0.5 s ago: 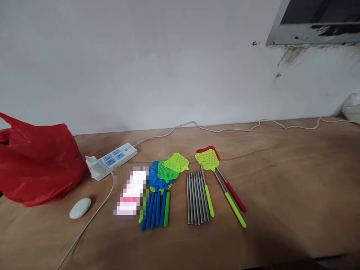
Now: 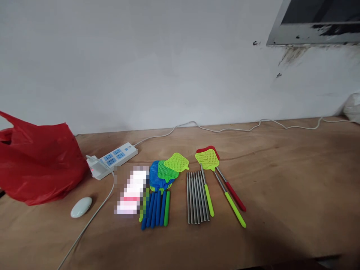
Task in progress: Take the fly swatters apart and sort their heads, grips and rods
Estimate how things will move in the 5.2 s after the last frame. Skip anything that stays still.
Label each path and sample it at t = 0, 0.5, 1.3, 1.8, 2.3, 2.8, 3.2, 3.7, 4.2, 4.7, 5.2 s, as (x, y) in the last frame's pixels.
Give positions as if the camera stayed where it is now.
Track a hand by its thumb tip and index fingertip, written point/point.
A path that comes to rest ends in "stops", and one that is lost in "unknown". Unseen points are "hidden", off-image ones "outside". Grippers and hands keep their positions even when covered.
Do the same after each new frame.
lime green grip: (209, 201) (209, 201) (210, 204) (213, 207) (217, 206) (228, 200) (230, 204) (229, 205) (229, 206) (229, 209) (229, 210)
steel telescopic rod: (203, 175) (203, 175) (203, 177) (203, 178) (203, 179) (207, 172) (199, 188) (198, 189) (197, 187) (197, 190) (197, 190)
lime green swatter head: (177, 163) (177, 163) (177, 166) (176, 173) (175, 174) (175, 173) (173, 172) (171, 172) (170, 171) stops

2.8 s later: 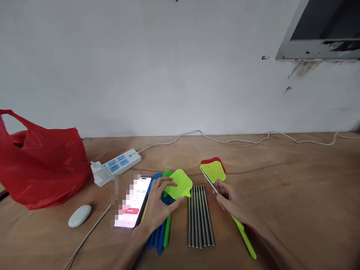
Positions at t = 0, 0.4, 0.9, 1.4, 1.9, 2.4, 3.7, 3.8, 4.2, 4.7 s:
lime green grip: (235, 220) (237, 225) (236, 226) (236, 227) (236, 230) (236, 232) (235, 235) (235, 237) (235, 239) (235, 243)
steel telescopic rod: (212, 185) (203, 202) (202, 203) (201, 201) (200, 205) (201, 204) (201, 204) (201, 204) (199, 204) (201, 206)
lime green swatter head: (178, 184) (176, 182) (174, 182) (173, 181) (169, 181) (171, 182) (172, 180) stops
left hand: (181, 195)/(177, 187) (179, 193)/(174, 186) (178, 192)/(173, 185) (178, 191)/(171, 185) (167, 182)/(162, 172) (168, 181)/(164, 172) (169, 182)/(166, 172) (169, 182)/(165, 172) stops
right hand: (214, 196)/(213, 197) (205, 200)/(210, 216) (204, 202)/(210, 215) (202, 205)/(208, 210) (201, 208)/(207, 211) (200, 207)/(207, 212) (199, 207)/(207, 212) (199, 208)/(207, 213) (198, 208)/(206, 214) (198, 208)/(203, 217)

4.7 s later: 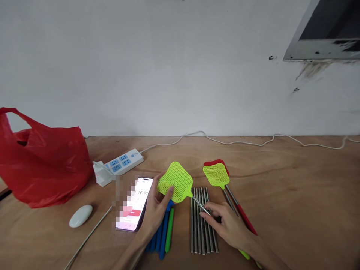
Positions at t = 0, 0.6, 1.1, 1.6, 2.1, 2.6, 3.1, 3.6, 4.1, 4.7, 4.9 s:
lime green grip: (238, 248) (243, 248) (241, 248) (241, 248) (238, 247) (238, 245) (239, 246) (236, 250) (193, 229) (188, 229) (189, 231)
steel telescopic rod: (204, 209) (202, 208) (201, 207) (201, 207) (201, 207) (203, 211) (205, 212) (211, 208) (212, 199) (211, 213) (212, 217)
lime green swatter head: (175, 182) (163, 176) (172, 181) (172, 181) (174, 183) (173, 183) (176, 184) (189, 172) (231, 171) (249, 191) (254, 200)
left hand: (174, 185)/(167, 171) (164, 179)/(157, 167) (170, 183)/(165, 170) (171, 183)/(164, 170) (172, 183)/(168, 172) (171, 184)/(166, 171) (176, 187)/(168, 172) (167, 180)/(161, 169) (190, 223)/(191, 228) (198, 224)/(201, 230) (197, 227)/(201, 232)
right hand: (201, 212)/(206, 222) (200, 212)/(204, 225) (200, 212)/(201, 221) (199, 212)/(204, 224) (201, 209)/(195, 219) (201, 209)/(197, 223) (201, 209)/(196, 220) (205, 200)/(206, 205) (217, 191)/(214, 193) (221, 205)/(220, 205) (225, 211)/(223, 209)

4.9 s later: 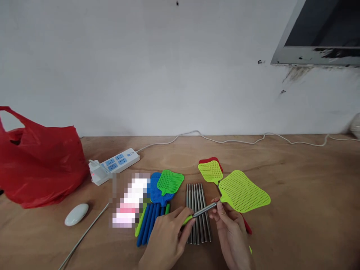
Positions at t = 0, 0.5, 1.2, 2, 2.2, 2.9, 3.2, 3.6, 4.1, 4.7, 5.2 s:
lime green grip: (183, 223) (176, 222) (160, 224) (169, 222) (169, 222) (206, 235) (231, 238) (226, 231) stops
steel telescopic rod: (205, 209) (200, 208) (205, 209) (196, 209) (193, 209) (221, 204) (220, 201) (216, 198) stops
lime green swatter head: (243, 191) (240, 189) (270, 189) (236, 192) (231, 193) (241, 169) (210, 167) (208, 171) stops
red fly swatter: (228, 194) (228, 194) (228, 194) (228, 194) (228, 194) (228, 194) (228, 194) (228, 194) (228, 194) (228, 195) (229, 202)
left hand: (192, 218)/(195, 223) (186, 218)/(189, 222) (170, 220)/(174, 223) (178, 219)/(182, 221) (180, 218)/(182, 219) (181, 226)/(182, 226) (169, 218)/(173, 220) (165, 216)/(169, 217) stops
right hand: (216, 202)/(216, 201) (213, 200)/(211, 203) (237, 195)/(239, 200) (223, 198)/(223, 198) (218, 198)/(217, 202) (225, 186)/(222, 194) (212, 181)/(219, 193) (211, 183)/(214, 188) (221, 190)/(220, 186) (224, 185)/(223, 182) (227, 193)/(226, 188)

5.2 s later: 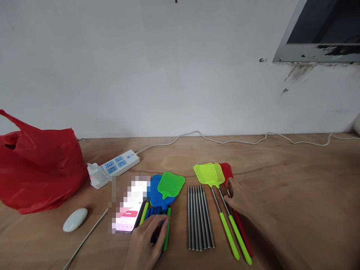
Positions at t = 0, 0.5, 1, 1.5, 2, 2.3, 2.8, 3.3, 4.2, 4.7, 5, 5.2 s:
lime green grip: (229, 236) (229, 236) (231, 232) (234, 237) (234, 241) (235, 244) (236, 251) (236, 251) (236, 251) hidden hidden hidden
green grip: (167, 229) (167, 229) (167, 229) (167, 229) (172, 226) (175, 224) (178, 227) (179, 225) (180, 223) (184, 225) (184, 225) (188, 225)
steel telescopic rod: (209, 217) (209, 217) (209, 217) (209, 217) (209, 217) (211, 217) (218, 209) (219, 205) (225, 208) (218, 209) stops
left hand: (167, 222)/(170, 223) (167, 221)/(170, 222) (166, 221)/(170, 222) (170, 223)/(164, 232) (172, 225)/(165, 234) (173, 225)/(168, 232) (175, 227)/(175, 232) (175, 227)/(178, 229) (178, 222)/(182, 219) (183, 226)/(186, 224) (184, 226)/(186, 226) (179, 221)/(181, 213)
right hand: (229, 195)/(228, 190) (217, 192)/(226, 193) (219, 192)/(224, 192) (218, 196)/(222, 198) (212, 214)/(213, 218) (213, 216)/(214, 220) (215, 212)/(219, 216) (216, 200)/(212, 205) (219, 203)/(218, 205) (207, 211)/(207, 211) (205, 213)/(207, 213) (207, 210)/(205, 211)

